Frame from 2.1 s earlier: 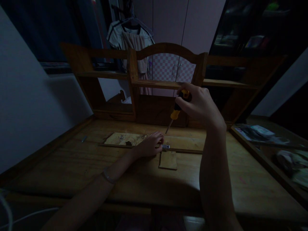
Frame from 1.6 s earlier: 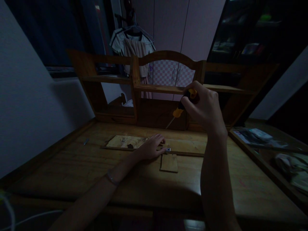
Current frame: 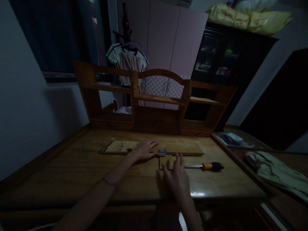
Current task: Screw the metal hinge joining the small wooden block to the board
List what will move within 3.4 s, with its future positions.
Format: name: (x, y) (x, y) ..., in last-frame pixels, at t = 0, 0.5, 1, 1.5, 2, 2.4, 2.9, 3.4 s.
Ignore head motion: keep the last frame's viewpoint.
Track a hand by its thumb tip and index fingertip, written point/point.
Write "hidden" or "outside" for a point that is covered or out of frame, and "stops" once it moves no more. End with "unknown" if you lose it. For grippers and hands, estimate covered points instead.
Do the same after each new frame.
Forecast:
left hand: (158, 154)/(160, 143) (158, 154)/(160, 144) (158, 155)/(160, 143) (159, 156)/(161, 144) (158, 147)/(156, 145) (159, 151)/(152, 154) stops
right hand: (168, 164)/(176, 153) (164, 166)/(171, 154) (162, 165)/(169, 155) (160, 167)/(171, 156) (160, 164)/(169, 155) (159, 163)/(167, 155) stops

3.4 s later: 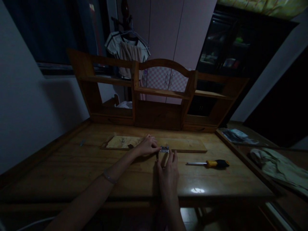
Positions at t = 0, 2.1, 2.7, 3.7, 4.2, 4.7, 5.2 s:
left hand: (162, 149)/(154, 152) (96, 132)/(83, 138) (165, 147)/(165, 143) (162, 150)/(165, 150) (161, 150)/(165, 150) (159, 150)/(165, 150) (162, 150)/(164, 149)

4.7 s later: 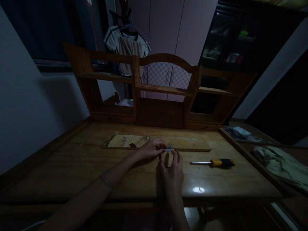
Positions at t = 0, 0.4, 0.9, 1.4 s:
left hand: (162, 150)/(168, 149) (166, 150)/(167, 148) (167, 149)/(167, 149) (165, 143)/(166, 143)

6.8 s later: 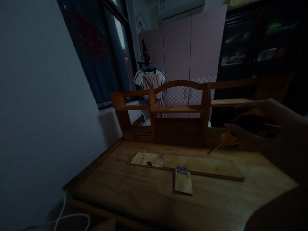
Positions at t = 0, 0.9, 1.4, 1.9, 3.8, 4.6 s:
yellow and black screwdriver: hidden (198, 141) (179, 148) (184, 149) (180, 151) (178, 151)

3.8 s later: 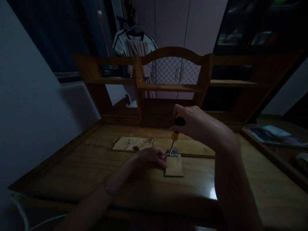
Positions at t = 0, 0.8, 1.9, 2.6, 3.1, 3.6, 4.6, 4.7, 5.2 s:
right hand: (174, 128)/(177, 120) (171, 126)/(172, 121) (167, 121)/(171, 117) (168, 121)/(168, 118) (166, 120)/(168, 120) (167, 118)/(171, 116) (172, 122)/(170, 119) stops

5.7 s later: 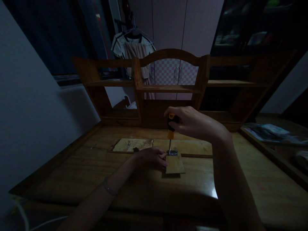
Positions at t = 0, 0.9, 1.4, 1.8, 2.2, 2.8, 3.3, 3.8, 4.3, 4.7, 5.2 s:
left hand: (169, 166)/(159, 158) (168, 167)/(159, 156) (169, 167)/(159, 157) (169, 167)/(160, 158) (169, 167)/(159, 157) (169, 167)/(160, 157) (170, 166)/(161, 158) (171, 164)/(169, 164) (172, 163)/(162, 159) (171, 166)/(160, 157) (170, 168)/(160, 160)
right hand: (173, 123)/(166, 119) (167, 120)/(165, 112) (165, 118)/(166, 116) (164, 117)/(170, 116) (166, 116)/(170, 116) (165, 120)/(169, 114) (165, 122)/(167, 117) (165, 122)/(165, 116) (165, 123)/(165, 116) (167, 121)/(165, 117) (167, 120)/(166, 117)

